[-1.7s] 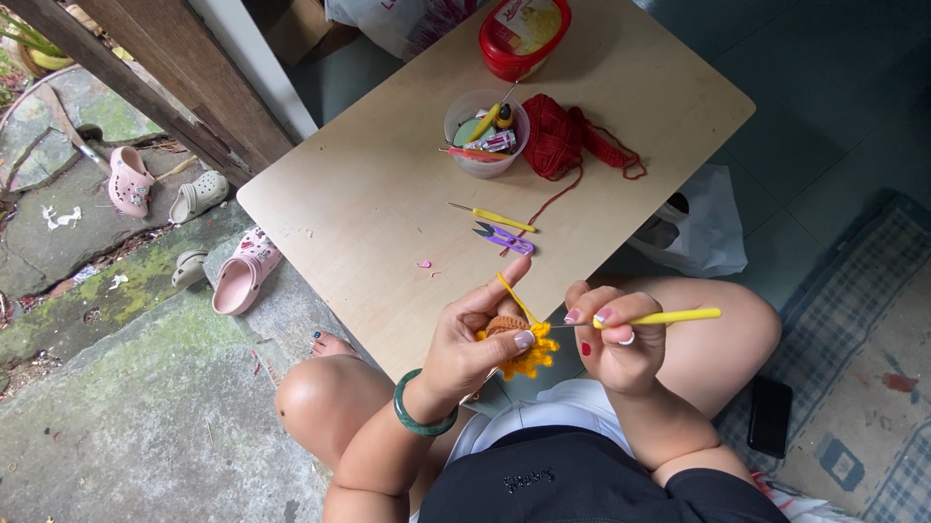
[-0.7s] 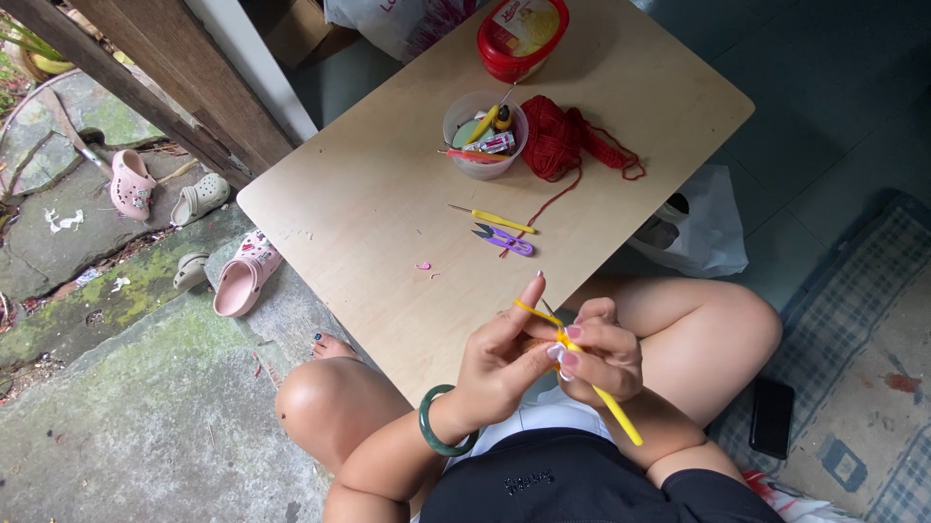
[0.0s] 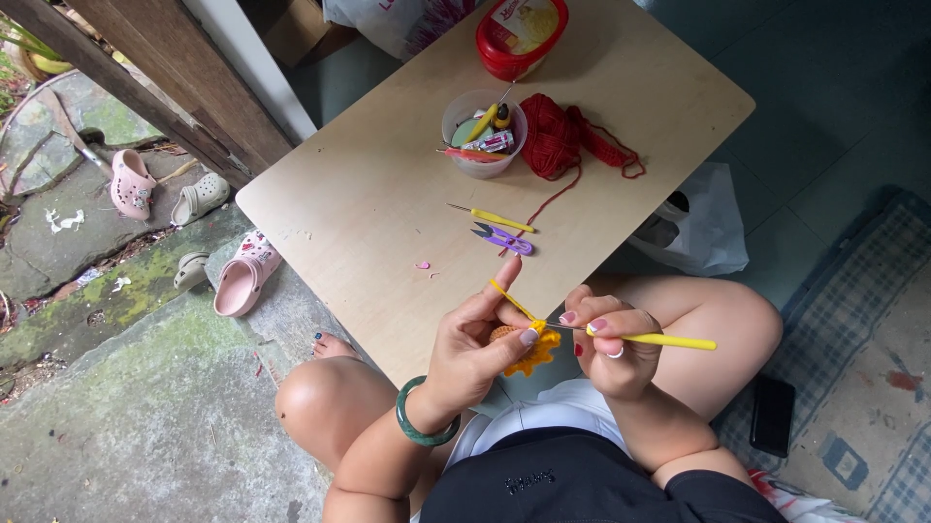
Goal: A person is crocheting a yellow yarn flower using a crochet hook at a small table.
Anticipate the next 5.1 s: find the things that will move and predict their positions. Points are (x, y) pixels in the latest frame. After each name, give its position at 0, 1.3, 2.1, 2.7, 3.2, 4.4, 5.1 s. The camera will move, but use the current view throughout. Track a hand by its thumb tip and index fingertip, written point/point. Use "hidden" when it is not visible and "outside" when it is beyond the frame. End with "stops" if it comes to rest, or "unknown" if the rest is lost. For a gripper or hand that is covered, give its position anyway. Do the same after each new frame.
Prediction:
yellow crocheted sunflower: (525, 349) (527, 346) (555, 364) (544, 344) (545, 343) (535, 357) (539, 371)
left hand: (535, 340)/(512, 264) (533, 339)/(521, 269) (561, 353)/(543, 272) (543, 330)/(530, 261) (537, 327)/(522, 259) (530, 331)/(518, 257) (540, 352)/(535, 274)
right hand: (613, 346)/(595, 339) (625, 327)/(603, 321) (611, 348)/(595, 336) (611, 342)/(593, 335) (602, 339)/(584, 331) (612, 332)/(594, 328) (633, 354)/(608, 347)

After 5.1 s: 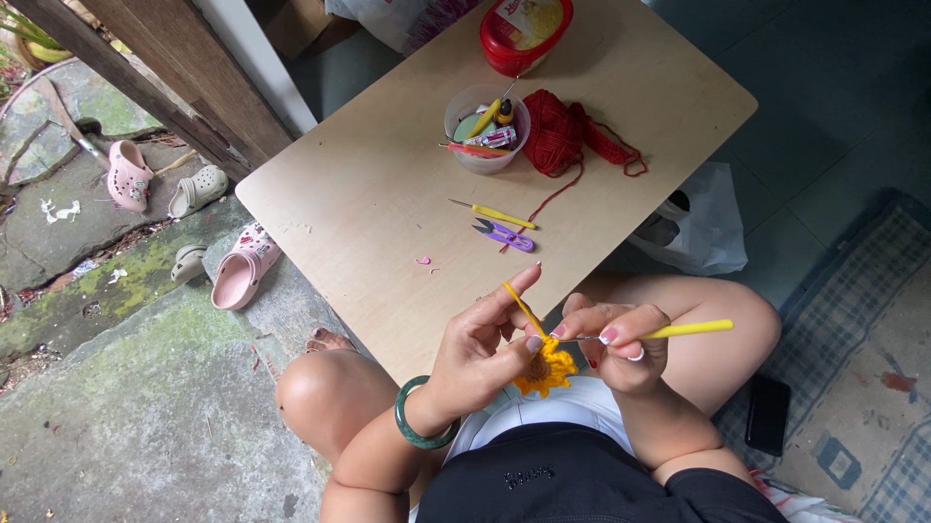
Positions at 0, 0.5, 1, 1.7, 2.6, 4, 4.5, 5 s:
yellow-handled crochet hook: (652, 333) (637, 317) (625, 358) (627, 346) (615, 284) (640, 318) (595, 373) (632, 309)
yellow crocheted sunflower: (543, 366) (560, 346) (553, 357) (547, 354) (532, 349) (529, 347) (557, 347) (524, 356)
left hand: (544, 348)/(539, 269) (555, 342)/(539, 265) (561, 339)/(554, 272) (560, 337)/(556, 264) (538, 331)/(541, 276) (536, 335)/(538, 277) (557, 338)/(547, 271) (529, 343)/(542, 281)
right hand: (637, 350)/(612, 343) (632, 333)/(610, 325) (595, 349)/(584, 343) (594, 354)/(584, 337) (622, 288)/(595, 287) (617, 325)/(598, 318) (561, 355)/(567, 354) (614, 318)/(599, 314)

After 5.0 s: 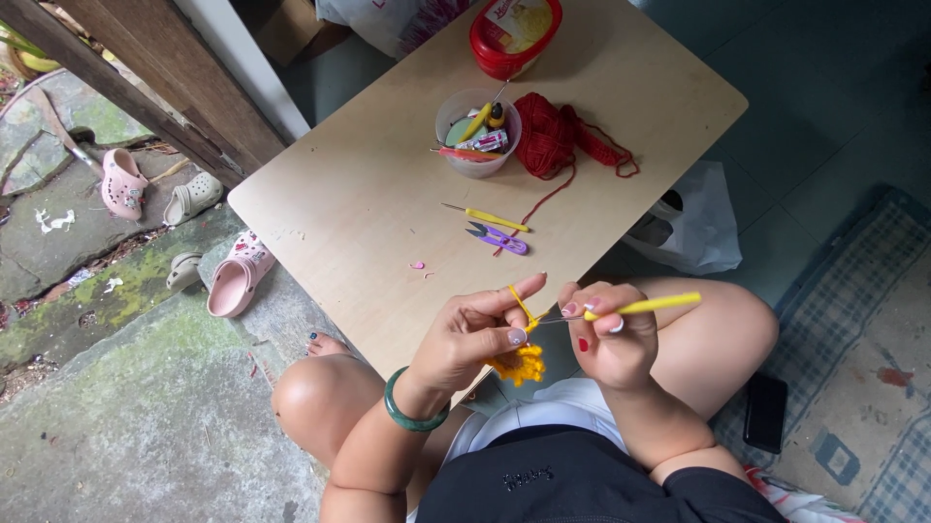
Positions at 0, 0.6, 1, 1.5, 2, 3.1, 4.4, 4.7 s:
yellow-handled crochet hook: (626, 308) (601, 370) (634, 325) (618, 288) (621, 303) (639, 359) (631, 381) (617, 384)
yellow crocheted sunflower: (518, 357) (547, 354) (517, 361) (526, 351) (529, 357) (530, 344) (551, 359) (552, 355)
left hand: (523, 344)/(535, 282) (551, 340)/(543, 269) (525, 342)/(534, 270) (532, 334)/(543, 286) (540, 346)/(548, 305) (534, 331)/(538, 307) (554, 337)/(549, 294) (547, 334)/(541, 287)
right hand: (607, 317)/(593, 314) (562, 348)/(569, 350) (607, 330)/(597, 325) (620, 296)/(597, 289) (605, 309)/(589, 303) (597, 369)/(586, 351) (583, 374)/(589, 363) (576, 369)/(579, 361)

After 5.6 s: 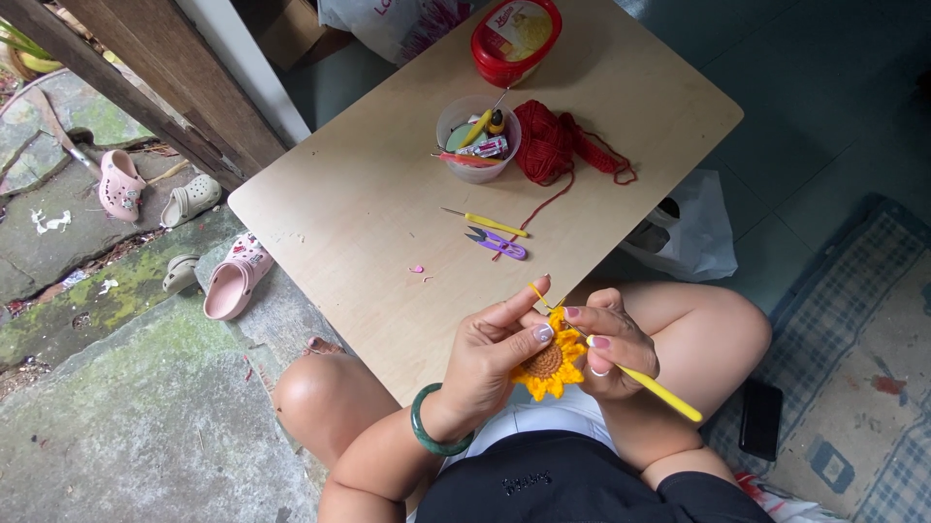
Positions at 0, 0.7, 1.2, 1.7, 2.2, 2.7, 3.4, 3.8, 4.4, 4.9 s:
yellow-handled crochet hook: (631, 373) (657, 340) (645, 309) (626, 316) (617, 314) (607, 342) (607, 315) (604, 298) (599, 302) (593, 299)
yellow crocheted sunflower: (548, 359) (529, 363) (530, 359) (517, 330) (513, 330) (512, 334) (517, 341) (518, 345) (527, 305) (527, 308)
left hand: (554, 334)/(544, 282) (540, 339)/(544, 292) (545, 334)/(556, 308) (524, 311)/(515, 296) (532, 309)/(510, 285) (536, 314)/(508, 281) (532, 325)/(507, 273) (538, 319)/(524, 282) (533, 317)/(534, 277) (528, 309)/(540, 288)
right hand: (597, 371)/(593, 354) (632, 354)/(614, 336) (633, 318)/(604, 310) (600, 326)/(574, 318) (595, 321)/(567, 312) (579, 347)/(559, 328) (602, 323)/(578, 318) (599, 302)/(574, 304) (591, 305)/(572, 300) (585, 302)/(567, 295)

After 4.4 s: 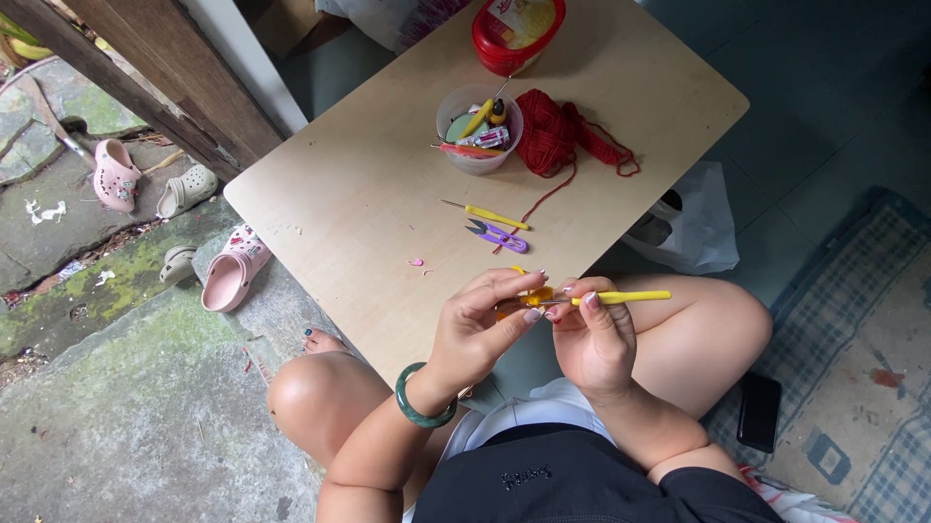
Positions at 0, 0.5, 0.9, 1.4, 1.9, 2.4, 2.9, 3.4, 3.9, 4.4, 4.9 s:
yellow-handled crochet hook: (602, 298) (596, 294) (598, 298) (628, 326) (624, 317) (612, 339) (597, 300) (604, 305) (617, 317) (626, 326) (602, 279)
yellow crocheted sunflower: (529, 301) (529, 304) (526, 297) (534, 326) (541, 324) (519, 336) (505, 341) (506, 344) (505, 348) (506, 351) (509, 342)
left hand: (536, 313)/(537, 272) (531, 305)/(543, 284) (527, 302)/(535, 270) (537, 323)/(544, 275) (544, 308)/(522, 241) (536, 311)/(523, 247) (525, 314)/(519, 248) (529, 321)/(527, 253) (526, 326)/(528, 261) (527, 330)/(536, 270) (532, 323)/(533, 262)
right hand: (594, 301)/(575, 295) (588, 297)/(569, 290) (585, 300)/(571, 295) (600, 337)/(578, 323) (599, 318)/(583, 306) (586, 338)/(571, 323) (591, 303)/(572, 298) (595, 307)/(576, 303) (591, 324)/(572, 319) (583, 337)/(573, 331) (590, 287)/(570, 292)

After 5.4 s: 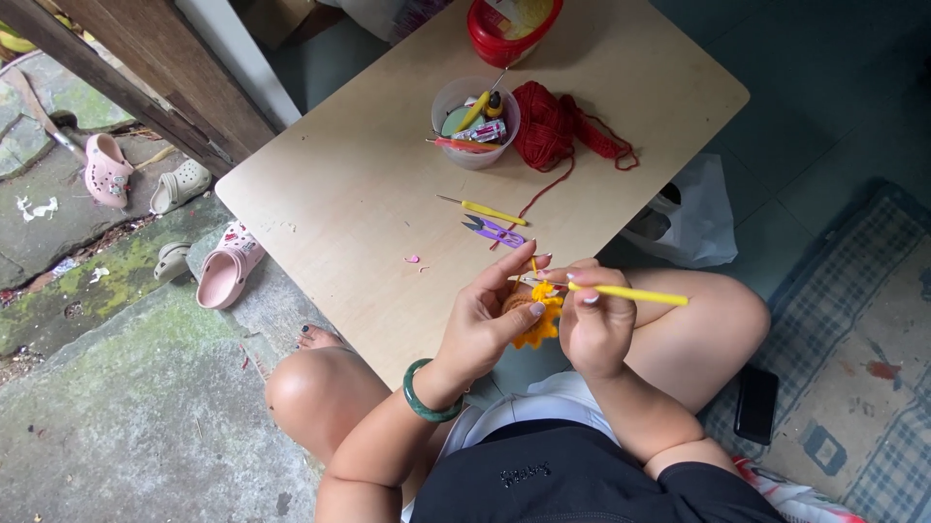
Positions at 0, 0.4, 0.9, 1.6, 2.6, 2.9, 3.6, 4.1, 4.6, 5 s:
yellow-handled crochet hook: (608, 291) (605, 319) (615, 280) (597, 277) (594, 256) (598, 253) (588, 255) (601, 256) (601, 257) (611, 268)
yellow crocheted sunflower: (535, 315) (546, 295) (542, 297) (523, 305) (528, 296) (537, 310) (525, 312) (520, 323) (528, 320) (519, 326)
left hand: (545, 311)/(534, 247) (538, 304)/(547, 271) (541, 301)/(525, 245) (524, 331)/(492, 233) (500, 288)/(503, 239) (503, 310)/(499, 302) (523, 308)/(523, 267) (513, 313)/(516, 271) (520, 312)/(526, 279) (511, 312)/(524, 282)
right hand: (589, 289)/(571, 284) (572, 306)/(558, 291) (603, 278)/(588, 274) (583, 284)/(564, 281) (587, 262)/(566, 262) (595, 261)/(572, 261) (584, 258)/(562, 259) (589, 267)/(566, 272) (589, 272)/(567, 278) (585, 285)/(563, 291)

